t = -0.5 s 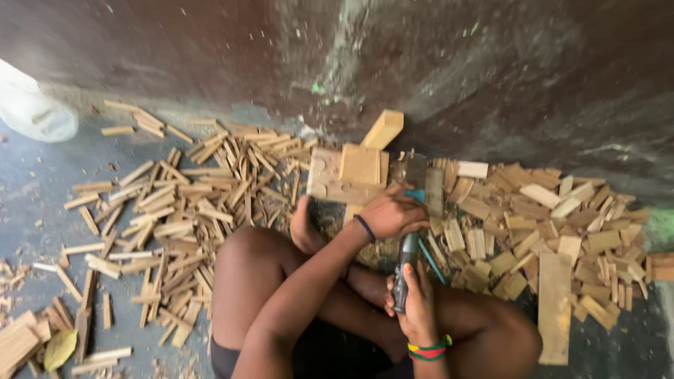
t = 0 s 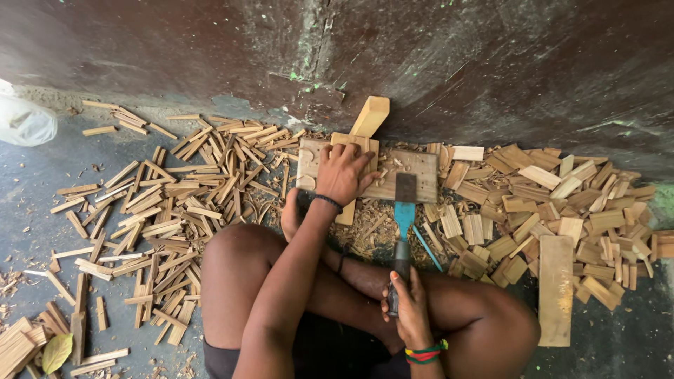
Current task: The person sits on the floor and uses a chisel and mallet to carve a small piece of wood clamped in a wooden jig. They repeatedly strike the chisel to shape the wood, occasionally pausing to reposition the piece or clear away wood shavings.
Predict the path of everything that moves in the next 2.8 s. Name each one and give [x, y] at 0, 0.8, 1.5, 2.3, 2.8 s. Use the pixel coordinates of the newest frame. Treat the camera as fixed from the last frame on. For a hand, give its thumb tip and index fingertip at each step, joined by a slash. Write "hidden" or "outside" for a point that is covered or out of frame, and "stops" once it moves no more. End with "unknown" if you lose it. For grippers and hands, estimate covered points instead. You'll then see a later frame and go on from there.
right hand: [394, 274]/[394, 270] [392, 268]/[392, 267] [398, 274]/[396, 266] [397, 272]/[394, 263] [405, 275]/[414, 254]

